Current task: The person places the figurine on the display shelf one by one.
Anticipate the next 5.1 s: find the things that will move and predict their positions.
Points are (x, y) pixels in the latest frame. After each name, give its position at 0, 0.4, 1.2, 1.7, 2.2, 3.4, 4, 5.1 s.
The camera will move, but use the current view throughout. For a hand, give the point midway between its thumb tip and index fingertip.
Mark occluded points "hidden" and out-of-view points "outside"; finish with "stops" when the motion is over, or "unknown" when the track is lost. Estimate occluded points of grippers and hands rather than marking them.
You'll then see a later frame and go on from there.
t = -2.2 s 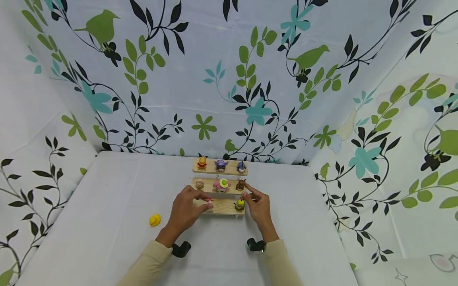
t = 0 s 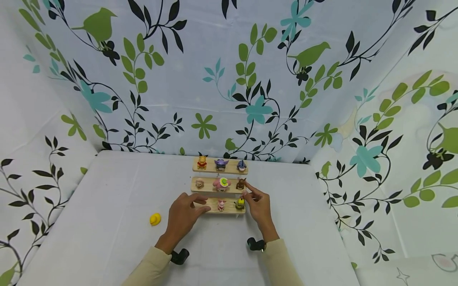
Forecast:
yellow duck figurine: (155, 219) (155, 219) (155, 219) (155, 219) (155, 219) (174, 209) (192, 202) (198, 204)
left hand: (205, 203) (190, 203) (162, 209) (157, 214) (155, 218) (173, 210) (191, 201) (197, 203)

